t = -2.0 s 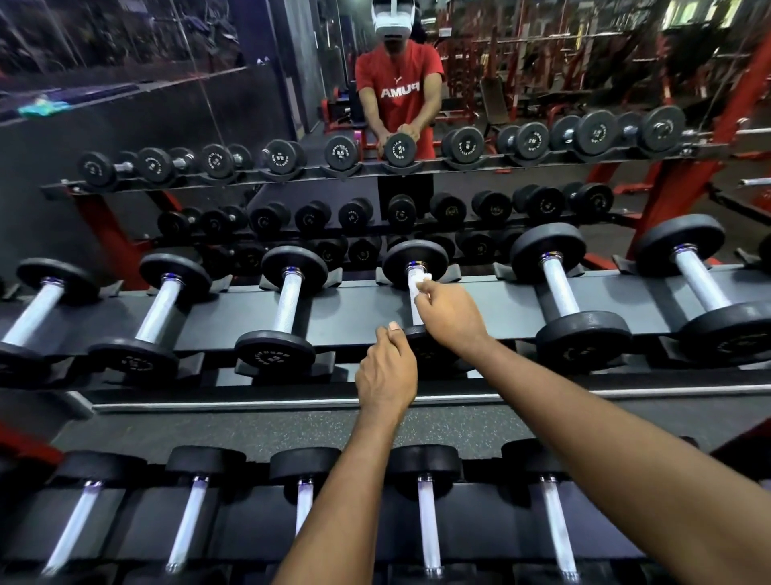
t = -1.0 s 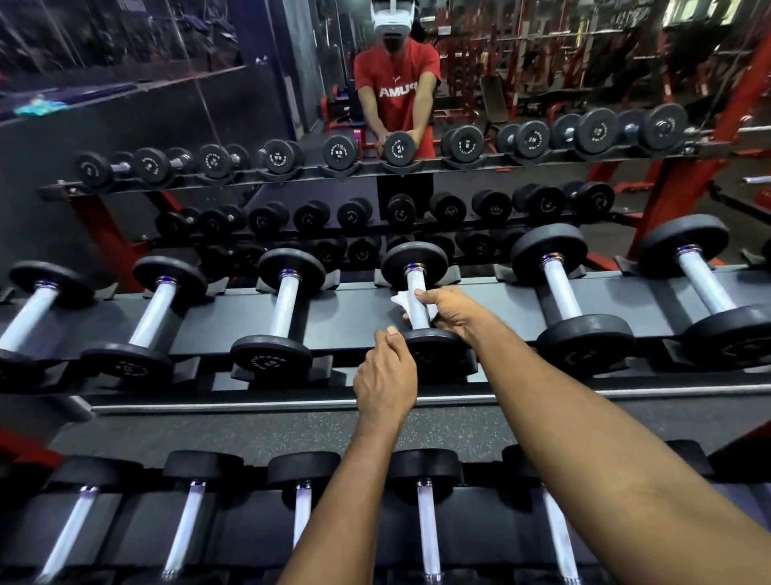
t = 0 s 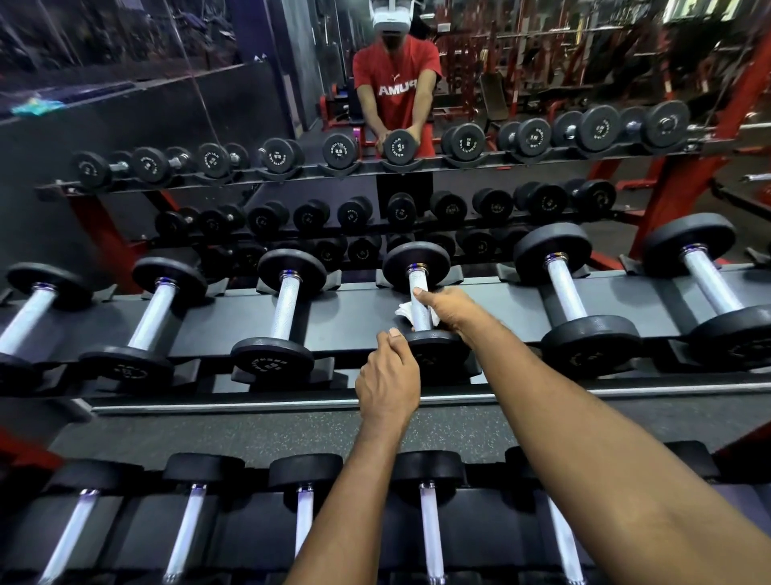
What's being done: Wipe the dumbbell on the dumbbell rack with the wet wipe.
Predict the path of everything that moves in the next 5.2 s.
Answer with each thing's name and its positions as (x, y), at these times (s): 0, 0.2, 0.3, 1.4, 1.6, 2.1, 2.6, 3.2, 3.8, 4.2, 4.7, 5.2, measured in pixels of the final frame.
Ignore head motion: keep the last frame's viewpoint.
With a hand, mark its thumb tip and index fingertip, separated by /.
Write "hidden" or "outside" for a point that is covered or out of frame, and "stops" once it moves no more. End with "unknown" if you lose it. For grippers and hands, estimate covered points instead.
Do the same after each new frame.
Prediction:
white wet wipe: (408, 311) (428, 283) (428, 280) (420, 273) (419, 272) (429, 282) (412, 292) (425, 289) (422, 262) (405, 277) (403, 277) (400, 287)
right hand: (411, 291)/(418, 309) (419, 291)/(425, 293) (421, 289)/(427, 289) (418, 291)/(418, 269) (407, 291)/(407, 265) (414, 291)/(421, 284) (412, 277)/(414, 286) (419, 276)/(420, 281) (425, 264)/(417, 261) (416, 287)/(409, 289) (415, 282)/(408, 287) (407, 277)/(402, 279)

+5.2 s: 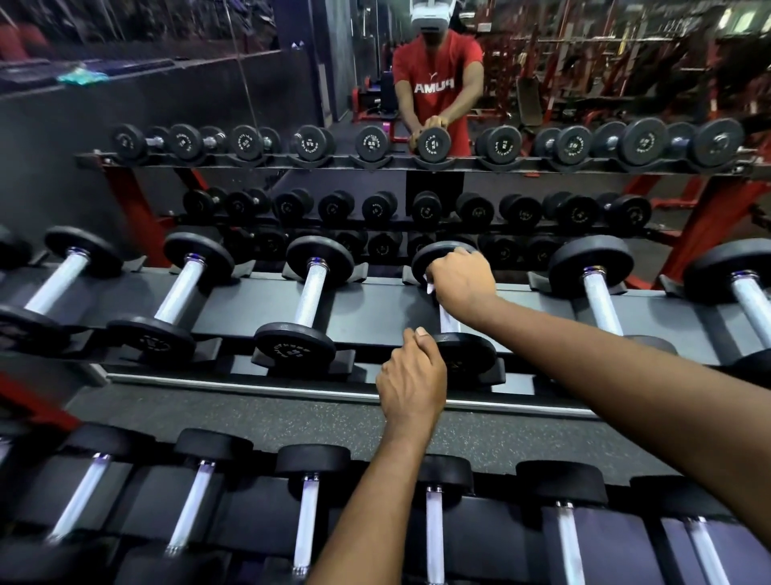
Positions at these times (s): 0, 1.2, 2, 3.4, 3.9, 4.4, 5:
white wet wipe: (430, 286) (456, 283) (439, 326) (531, 310) (697, 326) (699, 324) hidden
left hand: (419, 328)/(420, 338) (422, 330)/(421, 342) (420, 330)/(420, 338) (454, 322)/(450, 338) (619, 347)/(609, 373) (647, 325)/(609, 346) (600, 327)/(575, 350)
right hand: (438, 276)/(433, 278) (445, 283)/(443, 301) (440, 310)/(457, 327) (525, 312)/(525, 312) (702, 324)/(692, 325) (710, 321)/(697, 330) (647, 326)/(641, 331)

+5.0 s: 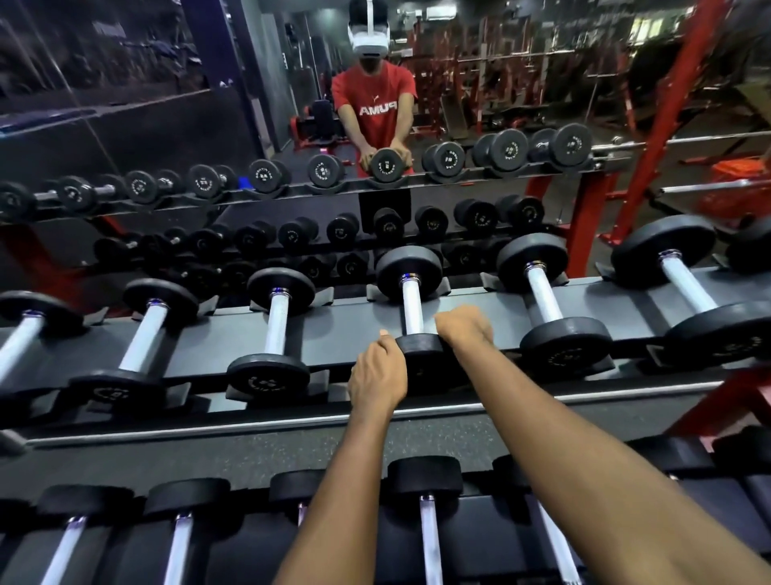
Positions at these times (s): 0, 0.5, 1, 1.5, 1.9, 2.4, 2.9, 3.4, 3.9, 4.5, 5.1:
white wet wipe: hidden hidden hidden hidden hidden hidden (413, 331) (429, 324) (423, 329) (459, 329) (439, 326)
right hand: (441, 323)/(446, 327) (425, 324)/(429, 333) (441, 321)/(444, 328) (441, 322)/(442, 328) (445, 320)/(445, 327) (444, 311)/(441, 326) (430, 322)/(420, 341) (411, 294)/(418, 334) (409, 311)/(415, 338) (464, 321)/(463, 322) (425, 313)/(425, 326)

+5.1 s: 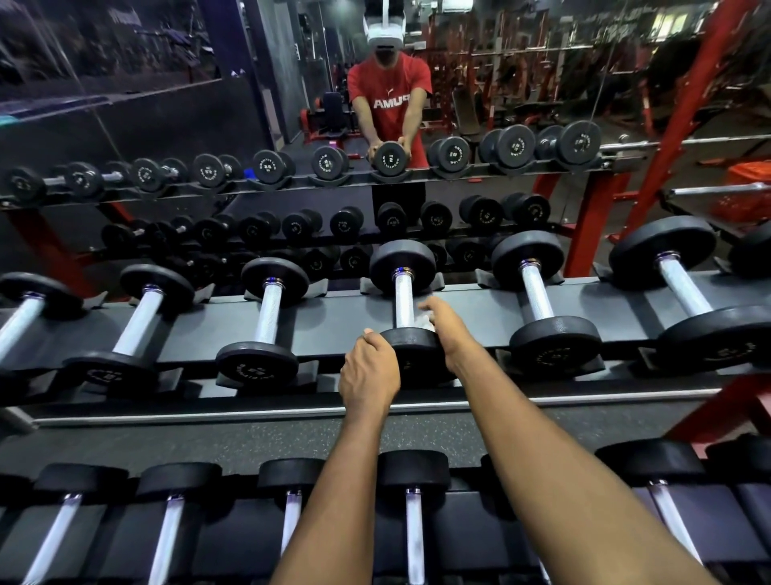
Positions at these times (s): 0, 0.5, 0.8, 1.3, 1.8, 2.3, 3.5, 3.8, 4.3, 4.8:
white wet wipe: (426, 321) (431, 324) (420, 323) (432, 321) (435, 303) (431, 305) (408, 302) (406, 309) (400, 313) (398, 320)
left hand: (365, 326)/(374, 348) (367, 326)/(376, 352) (366, 327)/(375, 351) (365, 326)/(372, 348) (366, 327)/(374, 350) (386, 291)/(387, 310) (369, 290)/(365, 263) (368, 309)/(366, 325) (363, 325)/(370, 334) (363, 327)/(371, 336)
right hand: (413, 308)/(413, 320) (438, 328)/(428, 319) (421, 334)/(411, 333) (443, 317)/(431, 310) (441, 317)/(432, 293) (439, 305)/(430, 292) (404, 312)/(403, 300) (409, 312)/(397, 305) (414, 310)/(392, 312) (411, 312)/(388, 317)

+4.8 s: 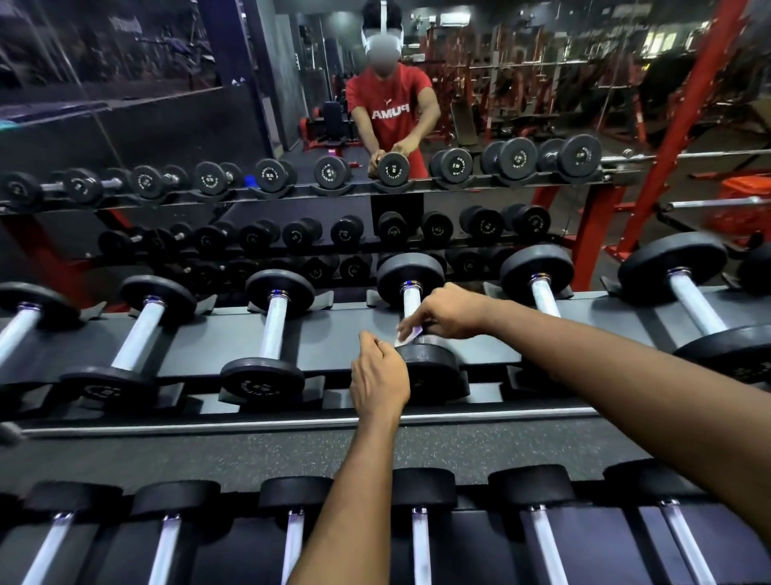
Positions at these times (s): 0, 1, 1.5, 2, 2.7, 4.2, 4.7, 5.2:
white wet wipe: (408, 335) (405, 311) (416, 319) (411, 306) (423, 315) (411, 336) (427, 327) (425, 316)
right hand: (422, 327)/(398, 332) (417, 311)/(397, 304) (432, 332)/(412, 315) (425, 316)/(415, 312) (422, 321)/(424, 335) (403, 332)/(416, 337) (405, 300)/(413, 311) (405, 291)/(408, 302)

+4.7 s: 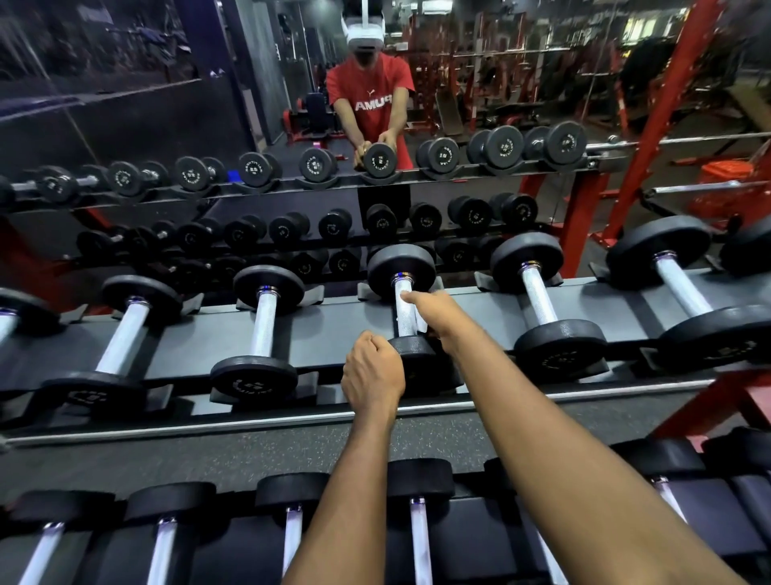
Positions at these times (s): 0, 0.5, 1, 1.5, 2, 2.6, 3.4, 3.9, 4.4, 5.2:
white wet wipe: (419, 318) (417, 308) (407, 298) (404, 299) (416, 320) (394, 284) (416, 289) (415, 309) (458, 306) (587, 302)
left hand: (367, 336)/(382, 351) (367, 338)/(382, 350) (368, 338)/(381, 350) (368, 337)/(382, 352) (368, 337)/(381, 352) (368, 337)/(382, 351) (366, 336)/(381, 351) (366, 336)/(380, 351) (381, 326)/(378, 334) (545, 309)/(526, 327)
right hand: (397, 292)/(405, 303) (396, 283)/(399, 294) (400, 278)/(393, 288) (413, 281)/(398, 293) (402, 300)/(406, 305) (411, 294)/(400, 289) (414, 293)/(409, 305) (401, 292)/(408, 297) (450, 303)/(450, 301) (600, 298)/(590, 300)

